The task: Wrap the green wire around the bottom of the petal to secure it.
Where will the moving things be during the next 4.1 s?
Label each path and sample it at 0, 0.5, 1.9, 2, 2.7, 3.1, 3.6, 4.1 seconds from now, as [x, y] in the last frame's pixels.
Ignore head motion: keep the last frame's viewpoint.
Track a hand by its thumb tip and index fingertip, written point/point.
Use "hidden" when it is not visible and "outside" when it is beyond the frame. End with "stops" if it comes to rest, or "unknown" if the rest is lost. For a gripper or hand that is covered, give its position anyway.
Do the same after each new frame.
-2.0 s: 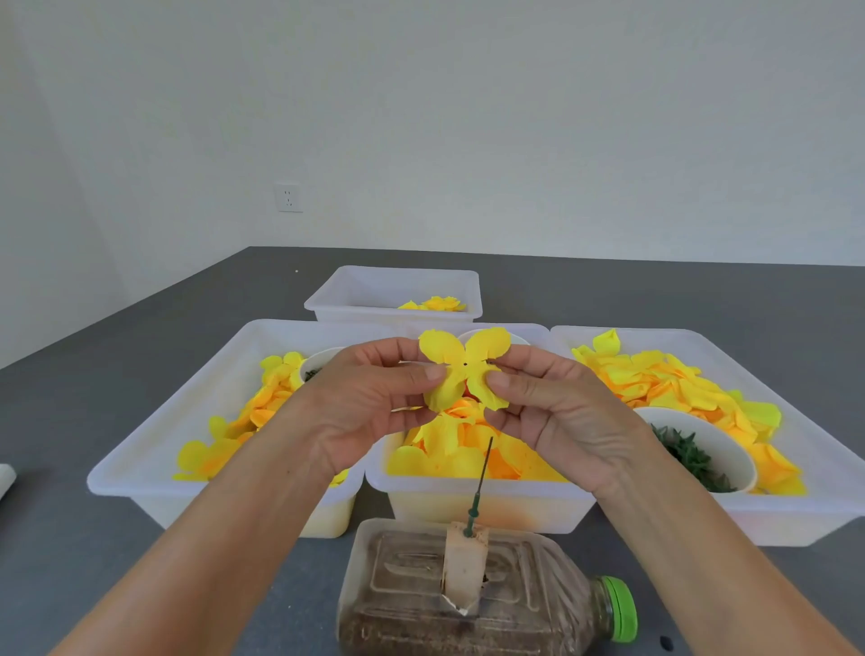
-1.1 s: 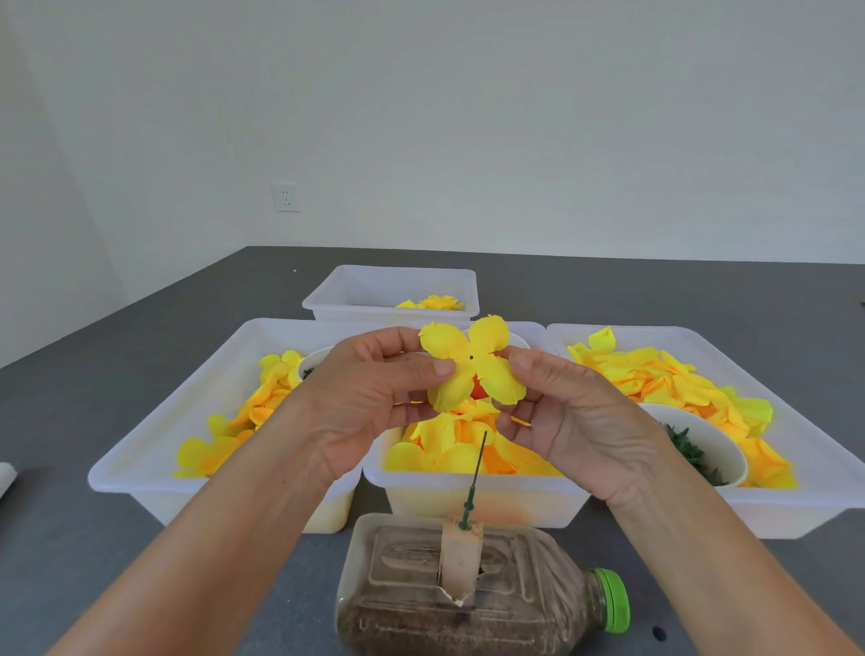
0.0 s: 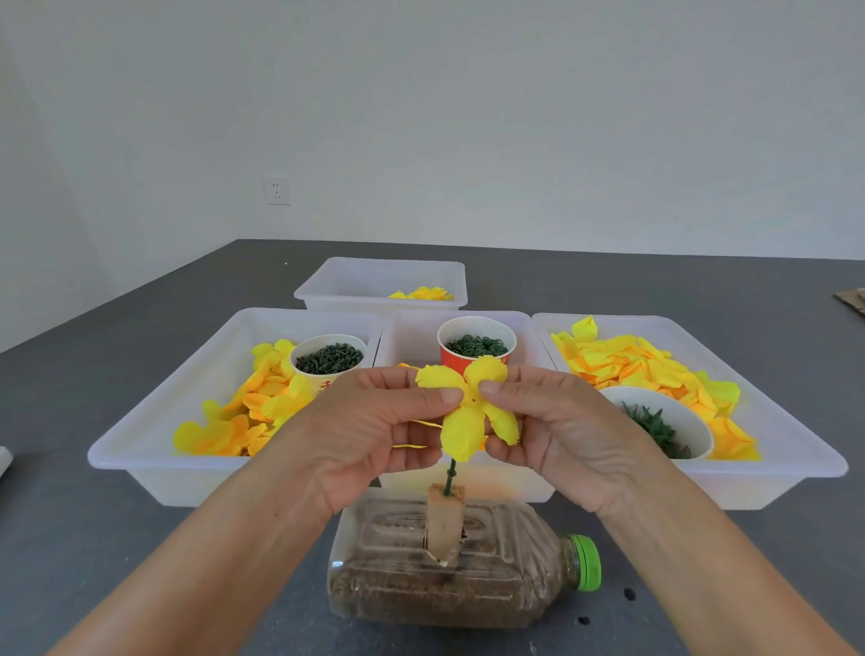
left hand: [464, 407]/[467, 401] [451, 402]/[458, 393] [459, 413]/[469, 388] [459, 414]/[467, 390] [466, 416]/[472, 410] [466, 416]/[472, 416] stops
right hand: [480, 397]/[468, 391] [456, 386]/[460, 377] [456, 392]/[457, 376] [457, 392]/[456, 379] [469, 407]/[456, 390] [456, 406]/[457, 390] stops

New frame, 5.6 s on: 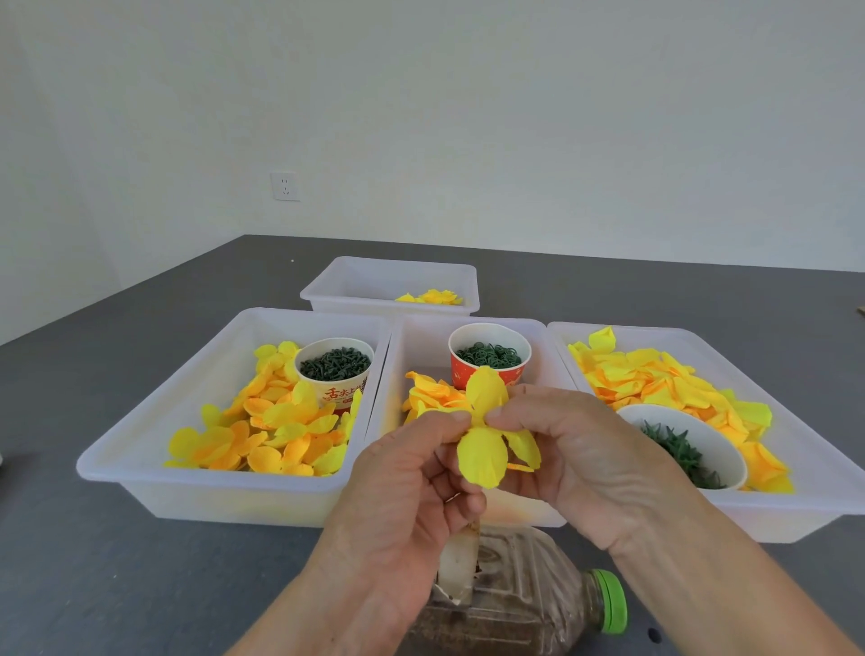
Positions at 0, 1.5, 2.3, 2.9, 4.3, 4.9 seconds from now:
yellow four-lobed fabric petal: [488, 430] [484, 437] [485, 431] [475, 463] [465, 493] [466, 500]
left hand: [477, 424]/[482, 435] [482, 442]/[486, 445] [481, 440]/[478, 445] [470, 466]/[472, 461] [464, 492]/[454, 457] [461, 503]/[453, 472]
right hand: [475, 426]/[467, 412] [486, 437]/[455, 413] [473, 427]/[455, 415] [465, 452]/[465, 436] [464, 489]/[463, 482] [462, 493]/[465, 487]

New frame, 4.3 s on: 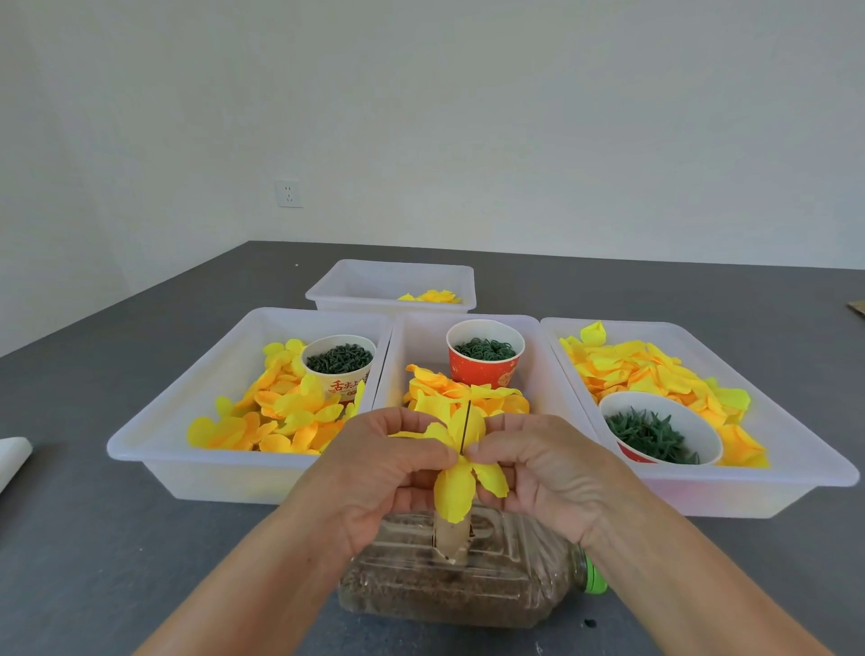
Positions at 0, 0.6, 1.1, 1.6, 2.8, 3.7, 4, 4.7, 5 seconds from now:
yellow four-lobed fabric petal: [458, 463] [461, 471] [461, 481] [459, 479] [454, 486] [458, 483] [457, 483] [458, 484] [460, 491]
left hand: [458, 463]/[449, 433] [455, 473]/[448, 447] [451, 482]/[443, 452] [456, 473]/[445, 453] [438, 462]/[432, 457] [464, 476]/[463, 476] [463, 475]/[462, 476] [461, 478]/[454, 472] [462, 478]/[453, 466]
right hand: [458, 460]/[456, 449] [456, 464]/[457, 454] [454, 474]/[455, 459] [458, 474]/[459, 459] [441, 475]/[449, 472] [455, 473]/[454, 471] [452, 472]/[452, 476] [449, 472]/[452, 478] [460, 457]/[455, 459]

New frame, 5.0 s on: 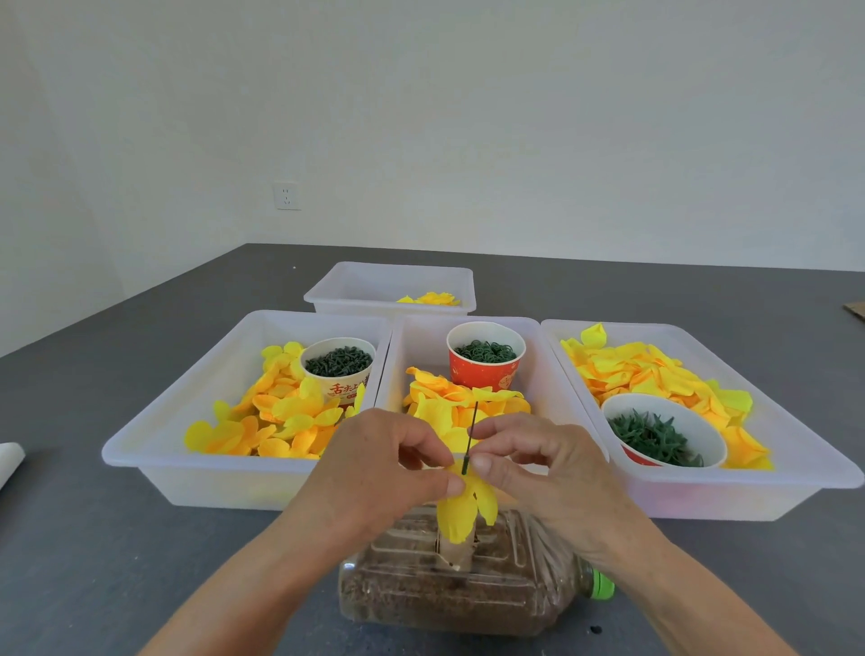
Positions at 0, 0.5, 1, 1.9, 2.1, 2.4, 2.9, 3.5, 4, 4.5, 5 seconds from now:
small green wire ring piece: hidden hidden hidden hidden hidden hidden hidden hidden hidden [488, 336] [464, 339]
left hand: [466, 482]/[457, 470] [464, 480]/[465, 479] [433, 447]/[429, 449] [423, 385]/[426, 392] [432, 365]/[432, 373] [440, 356]/[438, 367] [442, 356]/[443, 367] [442, 357]/[442, 367] [442, 357]/[442, 366] [442, 358]/[442, 366] [441, 343]/[444, 346]
right hand: [464, 461]/[459, 463] [461, 477]/[462, 468] [473, 449]/[470, 447] [476, 397]/[474, 400] [494, 367]/[492, 367] [500, 345]/[491, 348] [486, 352]/[488, 355] [485, 342]/[473, 343] [487, 347]/[481, 349] [486, 344]/[483, 329] [461, 356]/[459, 331]

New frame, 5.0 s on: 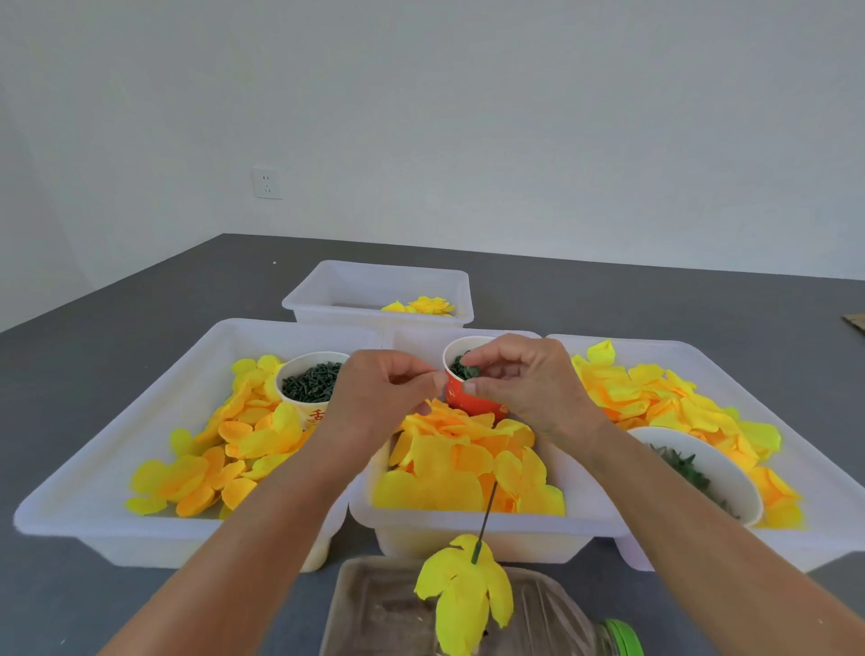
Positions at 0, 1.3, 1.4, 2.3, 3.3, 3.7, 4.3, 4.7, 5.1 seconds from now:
yellow four-lobed fabric petal: [465, 587] [465, 587] [465, 587] [465, 587] [465, 587] [473, 600] [475, 600] [472, 620] [472, 620]
small green wire ring piece: [468, 372] [513, 480] [508, 485] [489, 505] [476, 556] [474, 562] [476, 556] stops
left hand: [440, 376]/[445, 382] [490, 528]/[504, 496] [499, 530]/[500, 502] [515, 537]/[499, 531] [484, 572]/[474, 556] [480, 594]/[472, 562] [481, 596]/[478, 556] [484, 548]/[471, 552] [481, 572]/[468, 553]
right hand: [463, 390]/[462, 364] [519, 506]/[496, 467] [514, 509]/[494, 473] [484, 523]/[473, 505] [469, 582]/[470, 563] [470, 588]/[469, 566] [467, 575]/[474, 572] [463, 582]/[465, 568] [468, 580]/[464, 567]

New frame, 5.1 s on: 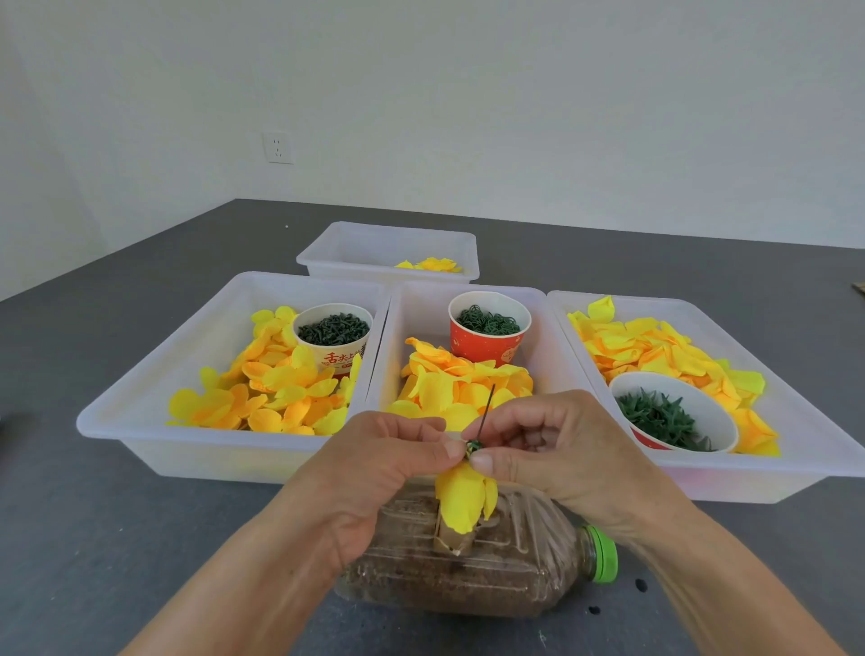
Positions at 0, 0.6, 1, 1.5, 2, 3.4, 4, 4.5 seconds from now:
left hand: [474, 454]/[464, 451] [489, 480]/[470, 463] [484, 487]/[470, 447] [490, 484]/[478, 447] [478, 450]/[472, 427] [469, 464]/[464, 458] [471, 454]/[464, 454] [484, 499]/[470, 445]

